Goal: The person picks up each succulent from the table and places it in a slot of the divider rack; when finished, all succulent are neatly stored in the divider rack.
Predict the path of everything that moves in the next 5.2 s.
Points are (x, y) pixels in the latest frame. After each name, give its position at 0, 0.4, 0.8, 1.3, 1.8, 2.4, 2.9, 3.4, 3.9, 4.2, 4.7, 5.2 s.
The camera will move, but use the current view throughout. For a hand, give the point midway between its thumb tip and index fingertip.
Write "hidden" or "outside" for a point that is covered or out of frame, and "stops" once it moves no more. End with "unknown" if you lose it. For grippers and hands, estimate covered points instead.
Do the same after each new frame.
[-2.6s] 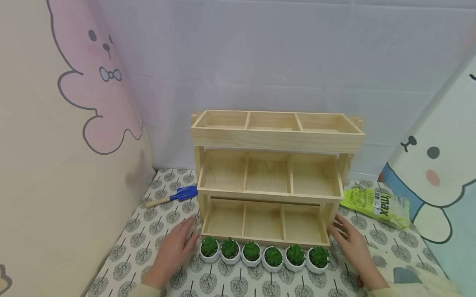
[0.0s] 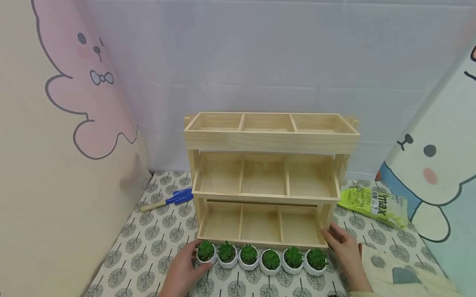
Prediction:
green succulent in white pot: (206, 253) (206, 253) (206, 253) (206, 253) (205, 249) (208, 237) (214, 227) (220, 224) (222, 223) stops
left hand: (206, 253) (207, 253) (207, 253) (207, 252) (207, 249) (209, 237) (215, 228) (220, 224) stops

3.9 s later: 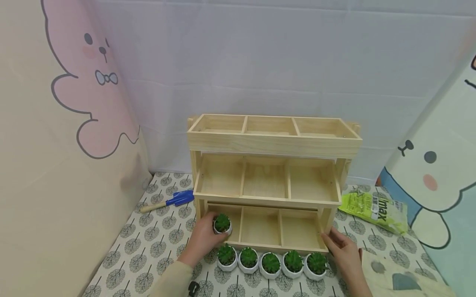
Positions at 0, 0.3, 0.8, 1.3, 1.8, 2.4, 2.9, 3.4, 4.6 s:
left hand: (222, 226) (223, 225) (223, 223) (222, 223) (218, 224) (213, 233) (216, 245) (227, 252) (229, 257)

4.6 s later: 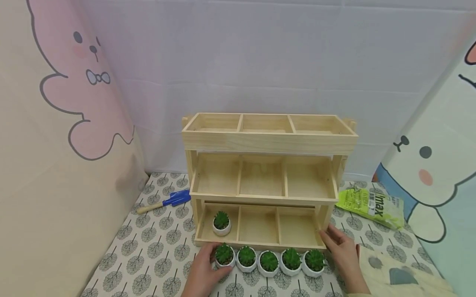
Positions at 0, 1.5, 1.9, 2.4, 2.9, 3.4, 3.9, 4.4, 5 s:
green succulent in white pot: (225, 257) (222, 257) (221, 255) (221, 250) (225, 241) (236, 233) (247, 228) (254, 227) (259, 226)
left hand: (227, 257) (225, 256) (223, 254) (222, 251) (226, 240) (236, 234) (246, 227) (254, 225) (259, 224)

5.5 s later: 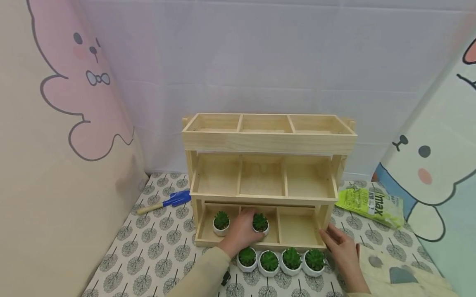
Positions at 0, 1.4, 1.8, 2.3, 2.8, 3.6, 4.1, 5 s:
left hand: (260, 224) (252, 228) (249, 238) (245, 249) (247, 257) (249, 259) (248, 259) (246, 255)

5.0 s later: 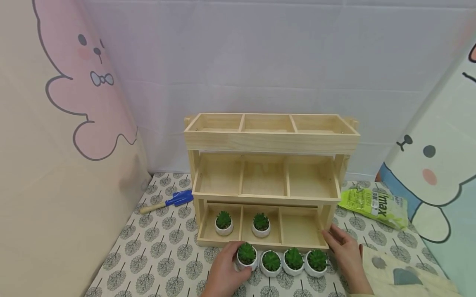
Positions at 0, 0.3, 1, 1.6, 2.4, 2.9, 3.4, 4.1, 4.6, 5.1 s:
green succulent in white pot: (247, 257) (249, 249) (269, 231) (285, 224) (297, 227) (302, 228) (304, 229) (301, 228) stops
left hand: (248, 255) (250, 250) (269, 231) (286, 223) (298, 226) (301, 227) (302, 224) (300, 223) (300, 224) (295, 230)

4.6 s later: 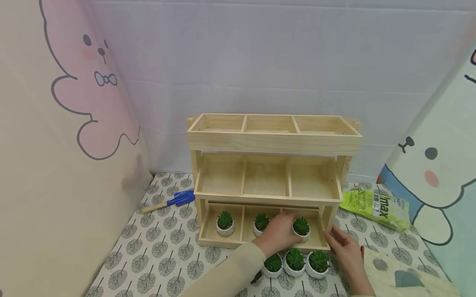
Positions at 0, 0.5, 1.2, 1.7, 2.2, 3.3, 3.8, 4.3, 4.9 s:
green succulent in white pot: (273, 265) (273, 265) (273, 265) (273, 265) (273, 265) (272, 263) (271, 264) (266, 260) (252, 246)
left hand: (301, 225) (296, 231) (291, 243) (283, 252) (276, 260) (275, 264) (273, 264) (268, 260) (255, 247)

